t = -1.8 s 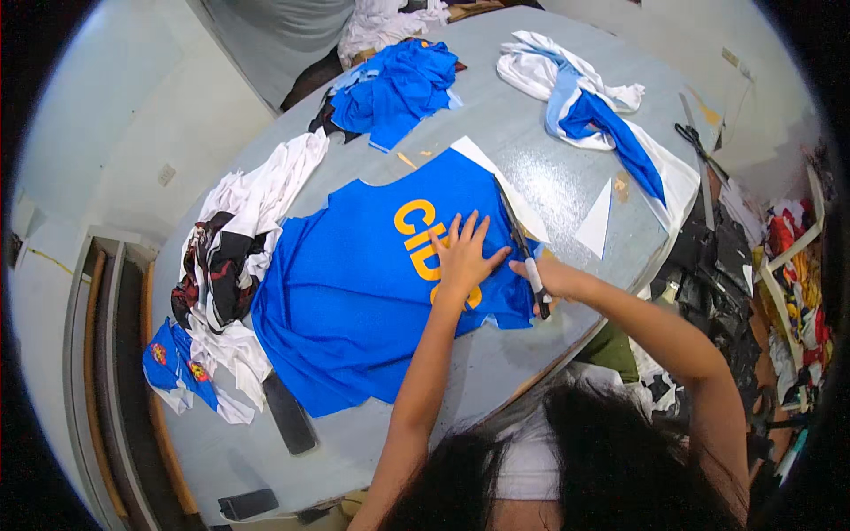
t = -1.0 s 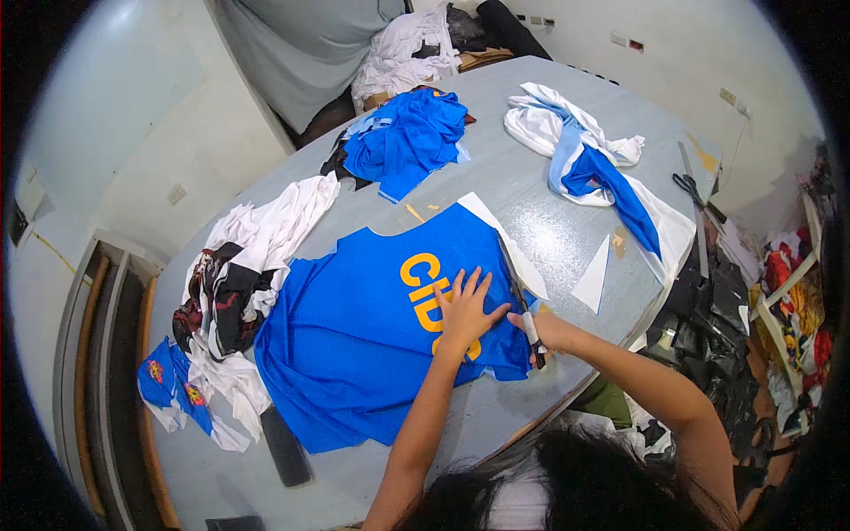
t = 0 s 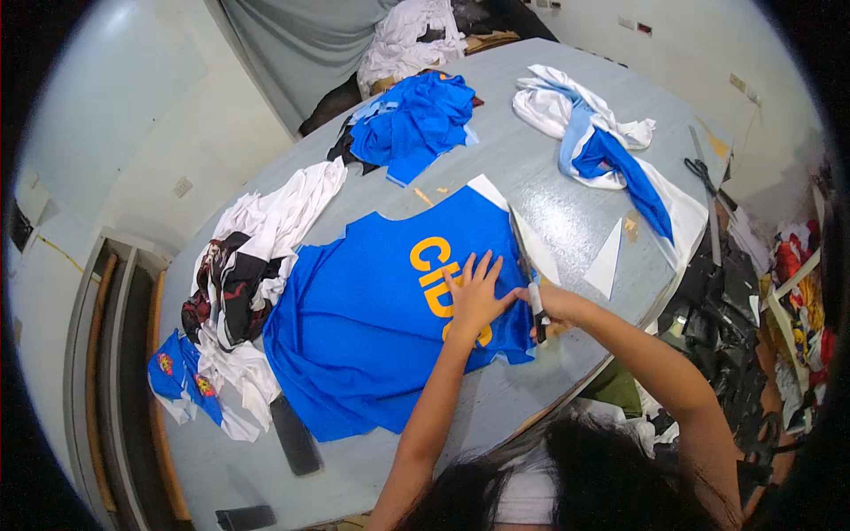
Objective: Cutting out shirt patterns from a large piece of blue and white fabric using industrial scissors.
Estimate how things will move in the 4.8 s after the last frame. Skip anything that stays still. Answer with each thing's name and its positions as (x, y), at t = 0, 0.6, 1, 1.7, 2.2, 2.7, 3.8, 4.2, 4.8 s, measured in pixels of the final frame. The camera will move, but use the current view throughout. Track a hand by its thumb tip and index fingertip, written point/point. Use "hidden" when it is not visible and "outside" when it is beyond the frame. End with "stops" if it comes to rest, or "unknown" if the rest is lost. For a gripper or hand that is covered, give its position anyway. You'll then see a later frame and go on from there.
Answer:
large black shears with white-wrapped handle: (531, 279) (618, 331) (631, 277) (617, 273) (626, 347) (617, 347) (602, 344) (598, 331) (589, 314)
blue shirt panel with yellow CIDG lettering: (388, 312) (393, 312) (393, 312) (399, 316) (418, 330) stops
curved white fabric scrap: (539, 254) (621, 277) hidden hidden hidden hidden hidden hidden hidden
triangular white fabric scrap: (606, 265) (661, 304) hidden hidden hidden hidden hidden hidden hidden
left hand: (518, 292)/(499, 258) (575, 288)/(569, 258) (624, 337)/(625, 330) (540, 266)/(532, 248) (547, 296)/(536, 264) (553, 299)/(529, 253) stops
right hand: (513, 293)/(515, 306) (599, 354)/(588, 375) (632, 315)/(633, 327) (630, 311)/(626, 314) (651, 392)/(645, 385) (636, 389)/(641, 387) (604, 379)/(617, 379) (598, 364)/(621, 369) (589, 341)/(612, 352)

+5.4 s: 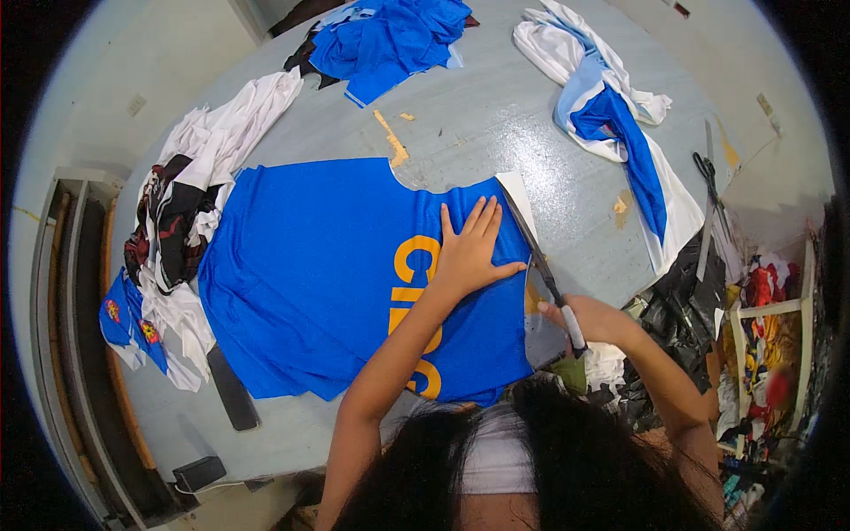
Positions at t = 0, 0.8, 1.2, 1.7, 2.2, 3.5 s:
large black shears with white-wrapped handle: (546, 272) (641, 310) (630, 267) (593, 246) (590, 257) (691, 177)
blue shirt panel with yellow CIDG lettering: (359, 276) (353, 272) (340, 281) (362, 332) outside (395, 18)
large blue and white fabric with round emblem: (614, 122) (614, 122) (614, 122) (614, 122) (614, 122) (517, 196)
small white fabric corner strip: (518, 198) (606, 260) hidden hidden hidden hidden
left hand: (522, 267)/(497, 205) (599, 307)/(598, 266) (467, 295)/(436, 227) (393, 345)/(409, 327) outside (433, 277)/(437, 257)
right hand: (542, 304)/(562, 325) (637, 358)/(639, 364) (629, 306)/(646, 310) (595, 292)/(614, 287) (591, 305)/(607, 294) (684, 187)/(680, 194)

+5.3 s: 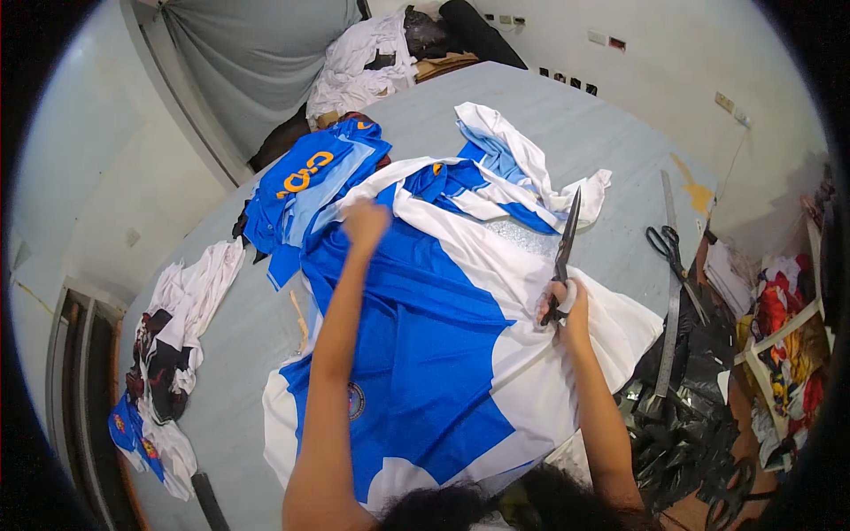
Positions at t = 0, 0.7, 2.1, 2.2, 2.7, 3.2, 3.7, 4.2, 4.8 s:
large black shears with white-wrapped handle: (562, 265) (566, 250) (540, 506) (542, 508) (544, 504) (552, 508) (550, 501) (554, 495) (543, 487)
large blue and white fabric with round emblem: (432, 332) (428, 339) (416, 346) (415, 346) (410, 345) (409, 348) stops
left hand: (381, 208)/(370, 206) (481, 268)/(485, 255) (482, 469)/(492, 401) unknown
right hand: (553, 281)/(554, 290) (553, 276)/(562, 282) outside outside outside outside outside outside (534, 529)/outside

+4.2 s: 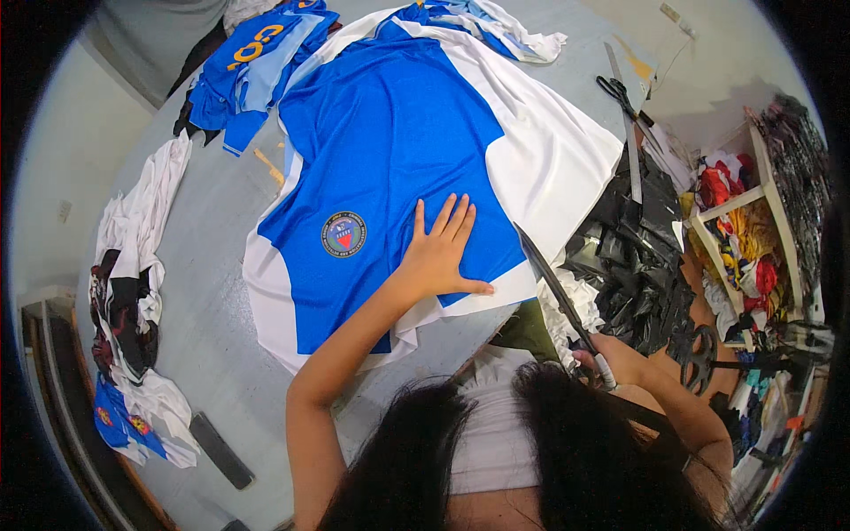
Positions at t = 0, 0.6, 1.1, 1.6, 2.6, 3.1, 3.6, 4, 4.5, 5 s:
large black shears with white-wrapped handle: (566, 307) (557, 291) (552, 285) (537, 273) (521, 266) (529, 269) (564, 325) (544, 302) (508, 277) (504, 277)
large blue and white fabric with round emblem: (405, 159) (402, 161) (404, 161) (399, 163) (401, 163) (398, 159) (410, 177) (408, 175) (402, 174) hidden
left hand: (488, 292)/(469, 207) (490, 294)/(469, 211) (490, 295)/(470, 210) (491, 292)/(471, 209) (490, 297)/(471, 212) (484, 223)/(481, 194) (483, 305)/(490, 240) (484, 214)/(490, 184) (478, 236)/(487, 177) unknown
right hand: (574, 357)/(588, 353) (564, 336)/(576, 348) (551, 324)/(570, 340) (535, 318)/(552, 338) (513, 299)/(524, 331) (543, 304)/(541, 329) (578, 379)/(582, 377) (552, 363)/(564, 356) (511, 341)/(508, 334) (485, 332)/(501, 341)

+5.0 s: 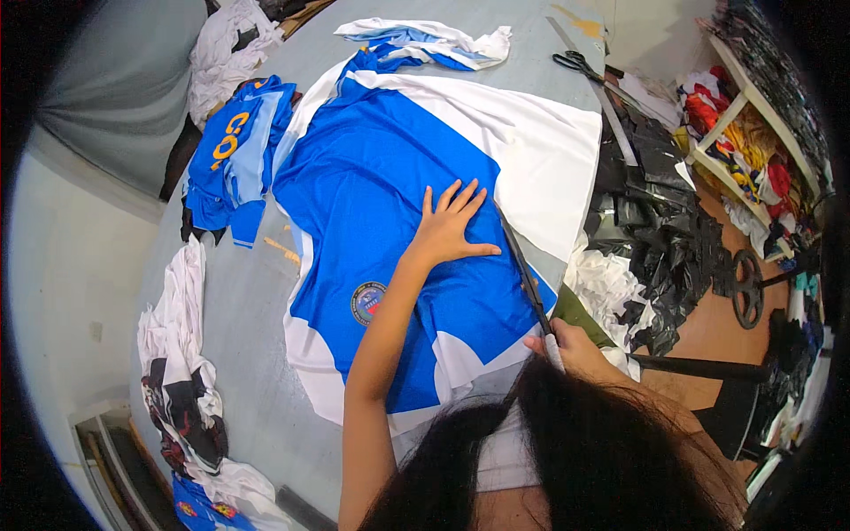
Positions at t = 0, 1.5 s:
large black shears with white-wrapped handle: (529, 285) (519, 267)
right hand: (526, 343)/(545, 345) (516, 304)/(537, 332)

